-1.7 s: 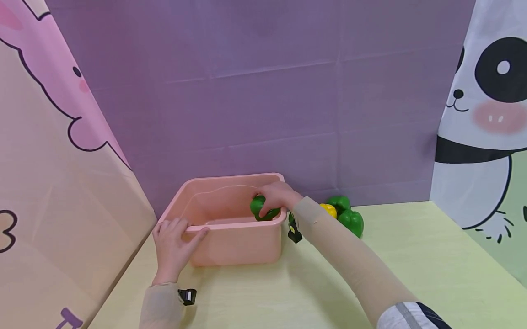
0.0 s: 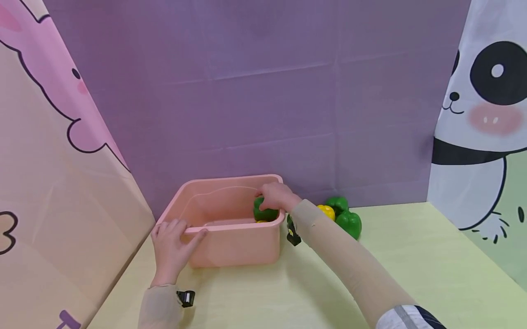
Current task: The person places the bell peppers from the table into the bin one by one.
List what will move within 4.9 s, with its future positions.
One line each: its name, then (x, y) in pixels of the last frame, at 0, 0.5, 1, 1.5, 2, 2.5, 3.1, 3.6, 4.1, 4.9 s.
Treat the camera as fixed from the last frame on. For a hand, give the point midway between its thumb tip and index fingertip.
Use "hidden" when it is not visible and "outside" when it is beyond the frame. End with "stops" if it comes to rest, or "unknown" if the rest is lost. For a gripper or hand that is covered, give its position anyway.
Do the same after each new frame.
right hand: (250, 202) (247, 196) (259, 192) (298, 199) (322, 215) (328, 223) (328, 227) (329, 230) (331, 231) (335, 224)

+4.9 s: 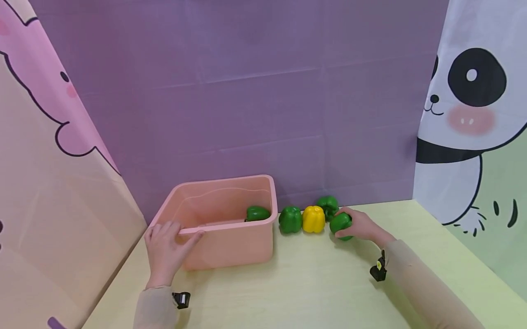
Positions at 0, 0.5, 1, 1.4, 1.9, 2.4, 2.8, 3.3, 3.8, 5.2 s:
green bell pepper: (342, 227) (341, 224) (342, 226) (341, 224) (341, 217) (337, 216) (332, 213) (331, 209) (329, 207) (320, 196)
right hand: (326, 223) (326, 219) (325, 220) (325, 218) (326, 210) (321, 208) (316, 206) (315, 202) (313, 199) (304, 190)

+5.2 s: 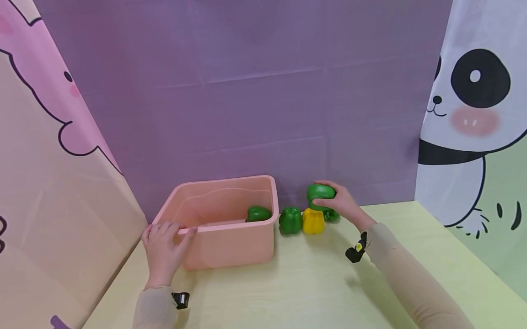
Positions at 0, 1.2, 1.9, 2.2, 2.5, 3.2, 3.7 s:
green bell pepper: (321, 196) (312, 188) (307, 186) (305, 185) (302, 182) (292, 177) (290, 174)
right hand: (306, 191) (297, 182) (291, 180) (290, 179) (287, 176) (277, 172) (275, 168)

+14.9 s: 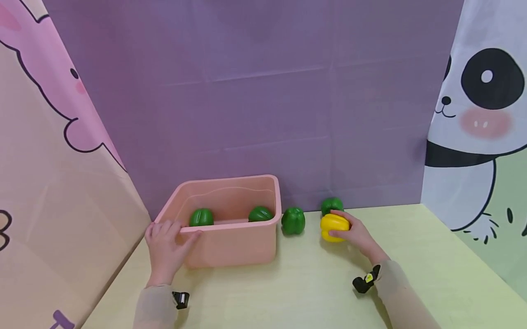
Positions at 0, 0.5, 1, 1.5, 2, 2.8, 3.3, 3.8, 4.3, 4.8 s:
yellow bell pepper: (334, 228) (337, 224) (338, 222) (338, 218) (338, 214) (333, 209) (330, 208) (321, 202) (310, 194) (304, 185)
right hand: (321, 220) (323, 216) (324, 215) (325, 211) (325, 208) (321, 200) (317, 199) (309, 194) (298, 187) (292, 178)

